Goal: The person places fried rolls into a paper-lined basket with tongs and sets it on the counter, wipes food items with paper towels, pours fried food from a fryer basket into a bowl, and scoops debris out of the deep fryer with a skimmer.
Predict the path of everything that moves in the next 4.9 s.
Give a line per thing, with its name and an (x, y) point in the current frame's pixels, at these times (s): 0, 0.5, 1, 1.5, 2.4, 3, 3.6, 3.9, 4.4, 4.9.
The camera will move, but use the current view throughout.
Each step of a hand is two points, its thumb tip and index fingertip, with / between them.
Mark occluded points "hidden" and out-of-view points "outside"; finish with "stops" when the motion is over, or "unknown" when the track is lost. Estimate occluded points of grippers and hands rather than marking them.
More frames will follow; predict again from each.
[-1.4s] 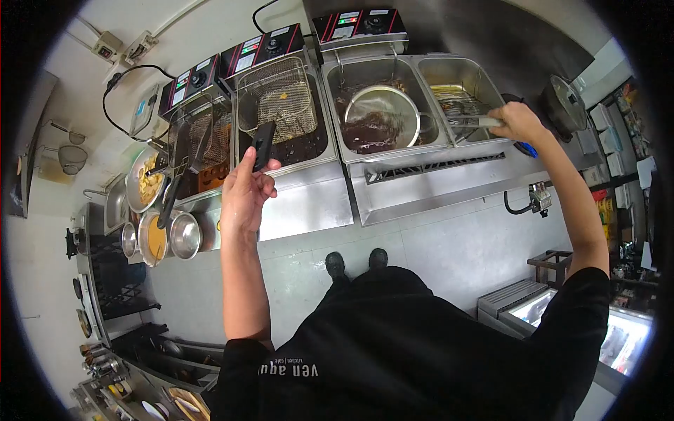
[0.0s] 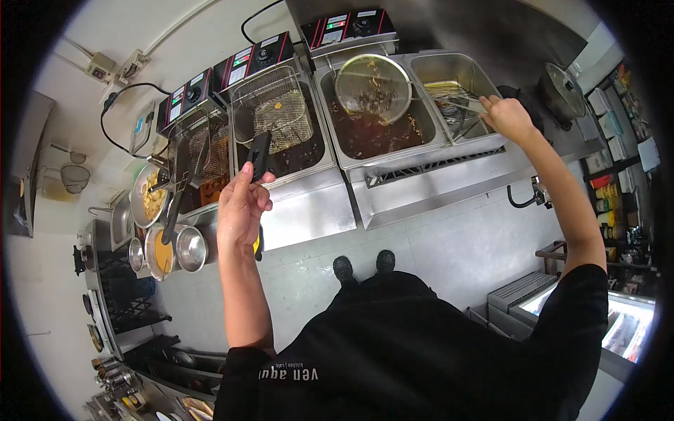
round wire mesh skimmer: (375, 91) (381, 128) (370, 112) (374, 87) (370, 114) (375, 117) (378, 126) (372, 106) (378, 116) (382, 129)
right hand: (486, 116)/(485, 100) (500, 152)/(507, 152) (458, 155)/(473, 156) (483, 120)/(487, 108) (462, 149)/(478, 150) (486, 141)/(490, 131) (474, 150)/(490, 153) (465, 158)/(479, 160) (485, 136)/(491, 128) (487, 145)/(503, 146)

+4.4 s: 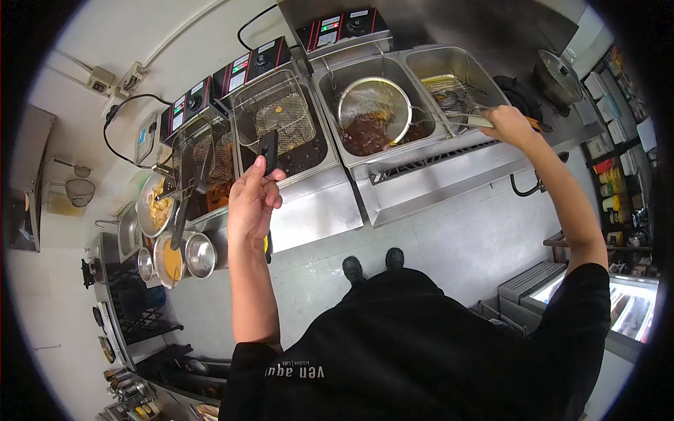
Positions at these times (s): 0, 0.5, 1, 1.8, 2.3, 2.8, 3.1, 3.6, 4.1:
round wire mesh skimmer: (377, 113) (382, 124) (377, 96) (383, 122) (375, 95) (380, 118) (381, 123) (371, 103) (374, 109)
right hand: (483, 125)/(489, 116) (486, 133)/(501, 133) (477, 135)/(488, 131) (489, 137)/(507, 142) (477, 139)/(487, 135) (494, 134)/(502, 128) (490, 138)/(507, 145) (466, 148)/(480, 149) (482, 126)/(489, 117)

